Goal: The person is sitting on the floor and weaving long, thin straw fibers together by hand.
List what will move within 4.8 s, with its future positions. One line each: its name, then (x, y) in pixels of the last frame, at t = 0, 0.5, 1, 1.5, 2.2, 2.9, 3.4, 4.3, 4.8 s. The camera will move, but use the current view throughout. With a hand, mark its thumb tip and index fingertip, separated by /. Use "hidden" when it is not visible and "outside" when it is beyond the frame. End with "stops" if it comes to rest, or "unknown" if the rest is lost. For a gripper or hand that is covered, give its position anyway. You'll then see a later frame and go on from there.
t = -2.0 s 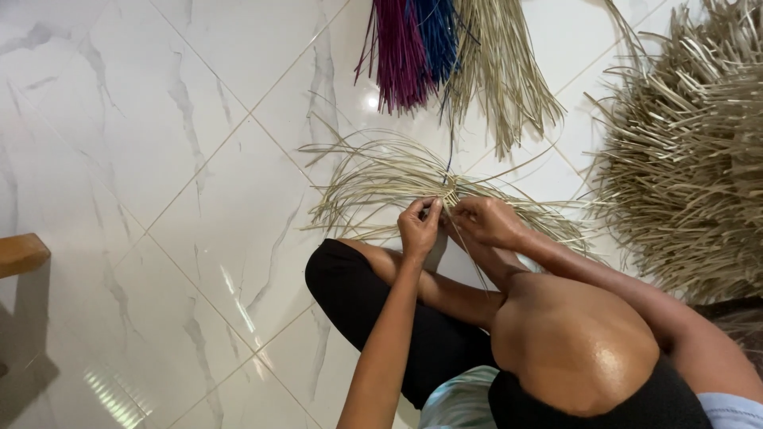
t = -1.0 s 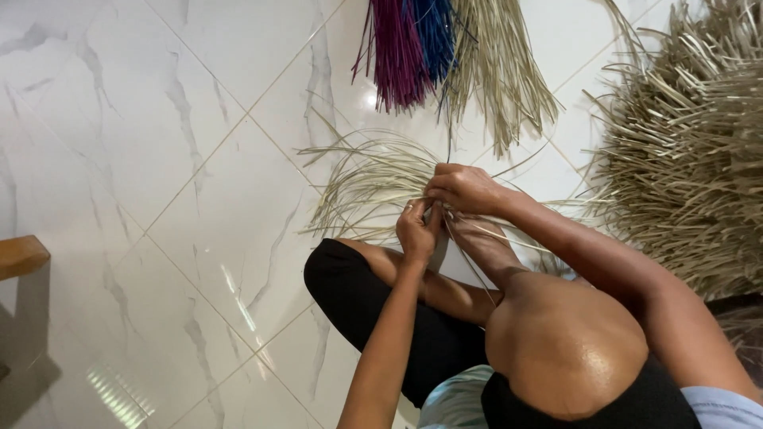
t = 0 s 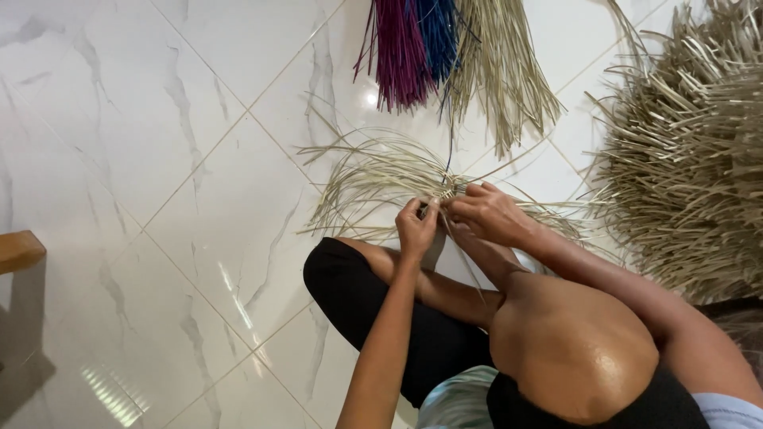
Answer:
right hand: (453, 217)/(458, 218) (452, 210)/(456, 213) (460, 219)/(457, 214) (444, 192)/(440, 188) (444, 195)/(446, 191) (462, 204)/(467, 204) (458, 205)/(461, 200) (435, 194)/(437, 192) (463, 213)/(464, 213)

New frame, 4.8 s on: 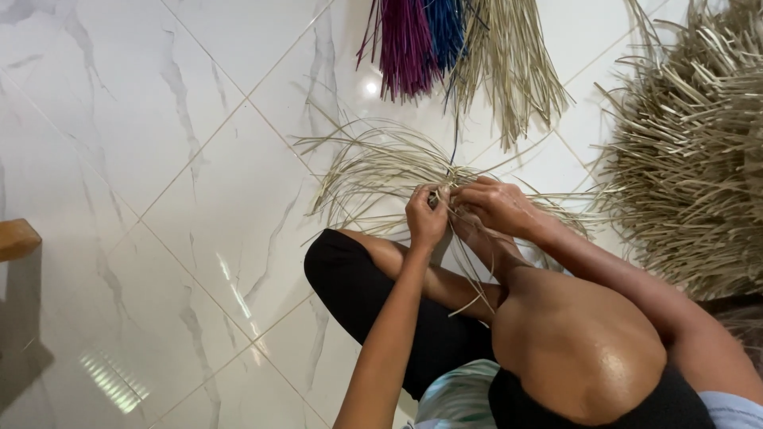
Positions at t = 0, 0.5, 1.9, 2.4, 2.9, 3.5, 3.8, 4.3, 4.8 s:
right hand: (465, 205)/(466, 205) (460, 191)/(465, 191) (461, 191)/(462, 189) (465, 194)/(466, 193) (460, 193)/(464, 192) (461, 193)/(465, 187) (462, 202)/(461, 195) (447, 179)/(443, 177) (441, 184)/(442, 179)

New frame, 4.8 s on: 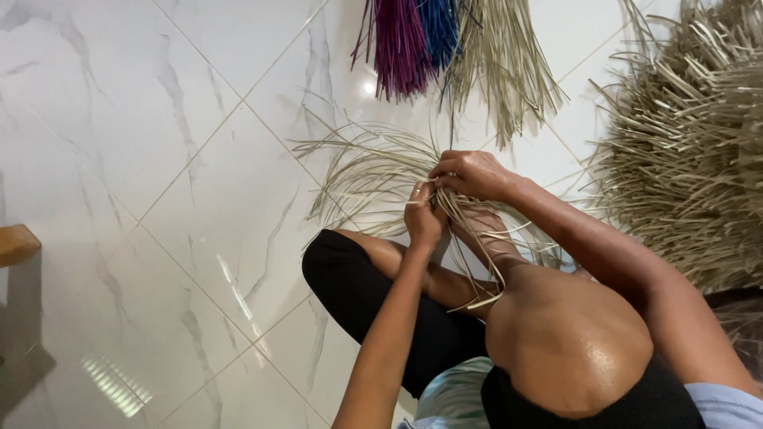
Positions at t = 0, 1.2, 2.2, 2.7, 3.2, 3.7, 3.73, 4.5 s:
partly woven bunch of straw fibers: (436, 184) (444, 179) (440, 179) (443, 183) (439, 182) (443, 187) (447, 186) (389, 206)
left hand: (450, 192)/(444, 188) (446, 186)/(443, 186) (447, 190)/(442, 186) (444, 185)/(440, 185) (432, 174)/(428, 173) (342, 141)/(342, 150) (337, 141)/(338, 149) (312, 146)/(283, 154)
right hand: (439, 184)/(440, 180) (460, 191)/(463, 186) (447, 179)/(443, 167) (459, 200)/(455, 187) (426, 230)/(429, 204) (590, 277)/(560, 263) (597, 275)/(572, 267) (436, 300)/(413, 287)

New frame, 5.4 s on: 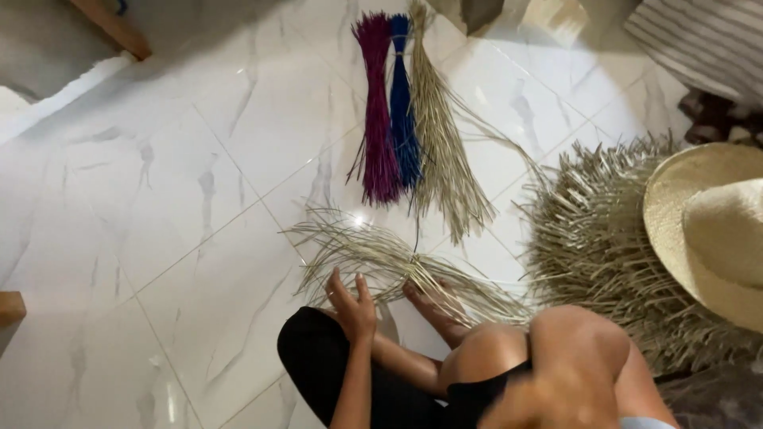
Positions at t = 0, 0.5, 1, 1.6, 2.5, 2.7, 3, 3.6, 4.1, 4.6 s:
partly woven bunch of straw fibers: (411, 265) (428, 257) (425, 270) (424, 280) (429, 277) (427, 277) stops
left hand: (363, 277)/(340, 268) (421, 265)/(405, 262) (423, 278)/(422, 281) (428, 289)/(422, 302) (399, 297)/(408, 304) (405, 291)/(404, 297) (430, 302)/(409, 295) (421, 286)/(413, 294) (420, 298)/(418, 298) (421, 285)/(420, 281)
right hand: (440, 169)/(427, 165) (440, 288)/(438, 292) (443, 284)/(441, 278) (437, 305)/(433, 298) (394, 316)/(397, 313) (385, 329)/(387, 323) (413, 274)/(410, 261) (435, 286)/(432, 280) (430, 289)/(436, 285) (430, 268)/(434, 258)

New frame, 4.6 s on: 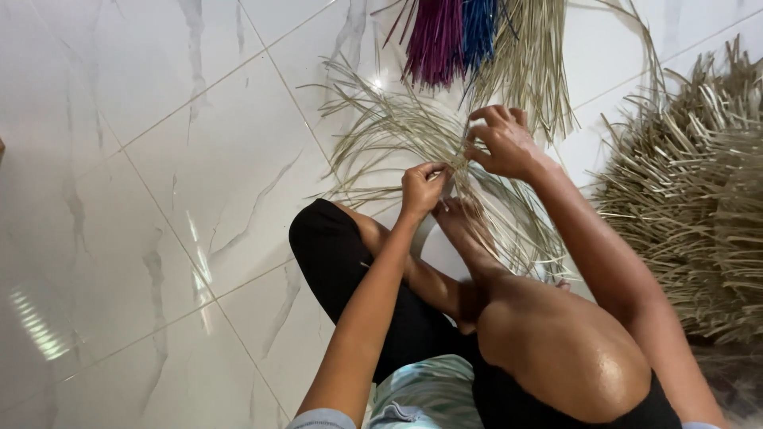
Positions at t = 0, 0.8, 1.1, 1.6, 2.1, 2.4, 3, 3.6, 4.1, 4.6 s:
left hand: (451, 173)/(450, 168) (446, 176)/(446, 173) (448, 175)/(446, 172) (452, 182)/(449, 182) (454, 187)/(451, 185) (452, 184)/(450, 182) (449, 189)/(447, 188) stops
right hand: (466, 156)/(475, 144) (441, 163)/(445, 159) (457, 184)/(460, 181) (458, 203)/(458, 203) (462, 198)/(461, 195) (453, 185)/(450, 181) (446, 179)/(448, 178) (467, 209)/(466, 208) (462, 201)/(463, 196) (458, 201)/(460, 196)

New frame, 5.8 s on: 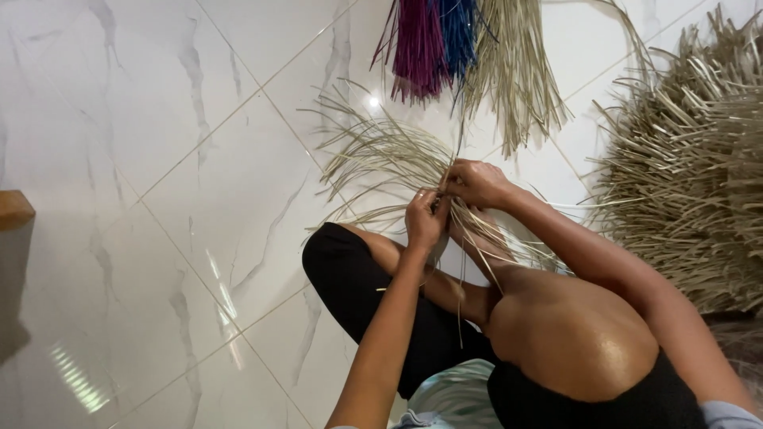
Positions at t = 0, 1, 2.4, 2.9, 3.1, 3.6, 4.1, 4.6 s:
right hand: (446, 191)/(448, 186) (463, 211)/(458, 203) (459, 195)/(460, 191) (455, 202)/(461, 200) (461, 204)/(463, 201) (466, 210)/(468, 206) (454, 177)/(455, 182) (472, 209)/(473, 205)

